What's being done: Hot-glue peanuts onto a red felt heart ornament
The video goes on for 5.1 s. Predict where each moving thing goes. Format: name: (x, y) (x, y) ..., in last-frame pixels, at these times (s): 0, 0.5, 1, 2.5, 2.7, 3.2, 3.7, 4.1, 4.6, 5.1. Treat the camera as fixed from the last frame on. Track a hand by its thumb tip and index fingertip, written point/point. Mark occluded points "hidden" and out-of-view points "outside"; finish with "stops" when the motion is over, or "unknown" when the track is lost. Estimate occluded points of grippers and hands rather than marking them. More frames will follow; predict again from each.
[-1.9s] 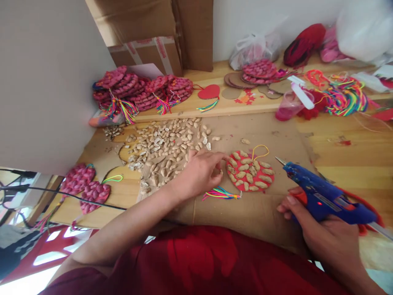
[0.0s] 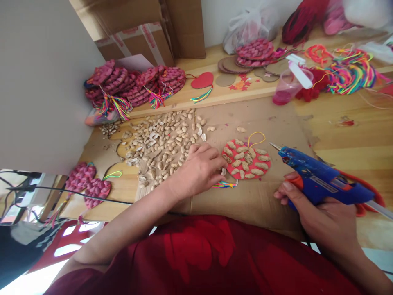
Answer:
small peanut shell piece: (223, 171) (213, 169) hidden hidden hidden hidden hidden hidden hidden hidden
left hand: (227, 175)/(226, 170) (213, 156)/(212, 158) (214, 171)/(215, 169) (223, 168)/(225, 167) (229, 171)/(229, 169) (230, 168)/(230, 168) (215, 169)/(217, 168) (219, 185)/(217, 184) (236, 196)/(231, 185) (232, 197)/(226, 194)

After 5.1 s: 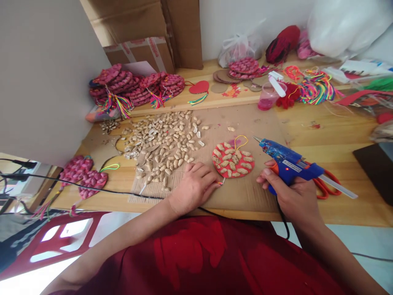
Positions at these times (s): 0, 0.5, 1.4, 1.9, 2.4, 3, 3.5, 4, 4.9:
blue hot glue gun: (290, 162) (290, 175) (288, 179) (287, 179) (287, 179) (276, 210) (263, 223) (263, 236) (265, 240)
red felt ornament with peanuts and tassel: (233, 160) (230, 170) (232, 167) stops
small peanut shell piece: hidden hidden hidden hidden (220, 175) (206, 177) (200, 191) (196, 200) (197, 204)
left hand: (221, 184)/(217, 183) (206, 188)/(210, 187) (219, 178)/(219, 176) (221, 176)/(219, 176) (222, 178)/(220, 175) (203, 181)/(204, 182) (196, 196)/(197, 194) (192, 205)/(193, 206) (194, 209)/(193, 208)
right hand: (264, 169)/(268, 166) (260, 181)/(264, 179) (260, 183)/(262, 182) (260, 183)/(263, 182) (260, 184)/(262, 182) (252, 218)/(247, 217) (242, 229)/(237, 223) (239, 240)/(234, 236) (242, 246)/(235, 239)

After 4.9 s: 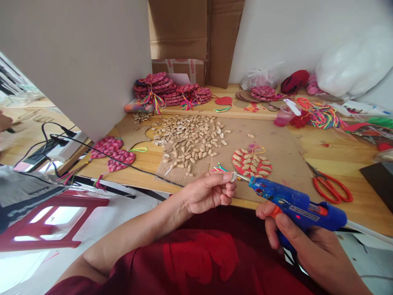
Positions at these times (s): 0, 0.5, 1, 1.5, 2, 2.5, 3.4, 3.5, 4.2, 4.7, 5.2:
blue hot glue gun: (295, 206) (295, 206) (291, 204) (291, 208) (285, 209) (285, 209) (286, 208) (286, 207) (284, 208) (284, 207) (299, 196)
small peanut shell piece: (234, 176) (232, 177) (232, 174) (231, 171) (231, 171) (233, 171) (233, 170) (233, 170) (233, 171) (233, 170) (230, 165)
left hand: (234, 177)/(227, 183) (233, 177)/(226, 184) (232, 174)/(226, 182) (231, 171)/(227, 179) (232, 170)/(228, 179) (234, 170)/(228, 180) (233, 170)/(230, 178) (233, 170)/(230, 178) (234, 170)/(229, 179) (234, 170)/(229, 179) (232, 165)/(226, 174)
right hand: (276, 209)/(264, 213) (274, 209)/(264, 213) (271, 206)/(263, 210) (269, 209)/(260, 214) (266, 213)/(260, 222) (266, 211)/(262, 223) (266, 211)/(264, 225) (266, 210)/(263, 223) (266, 211)/(261, 221) (265, 211)/(262, 220) (279, 196)/(271, 203)

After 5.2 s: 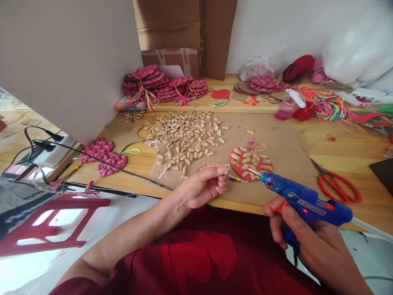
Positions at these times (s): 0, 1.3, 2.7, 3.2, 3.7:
blue hot glue gun: (304, 202) (308, 160) (301, 160) stops
small peanut shell piece: (227, 169) hidden hidden hidden (240, 168)
left hand: (228, 168)/(222, 178) (242, 167)/(242, 172) (247, 169)/(239, 172) (243, 169)/(242, 173) (237, 165)/(237, 167)
right hand: (282, 202)/(272, 208) (283, 161)/(282, 165) (276, 163)/(274, 166) stops

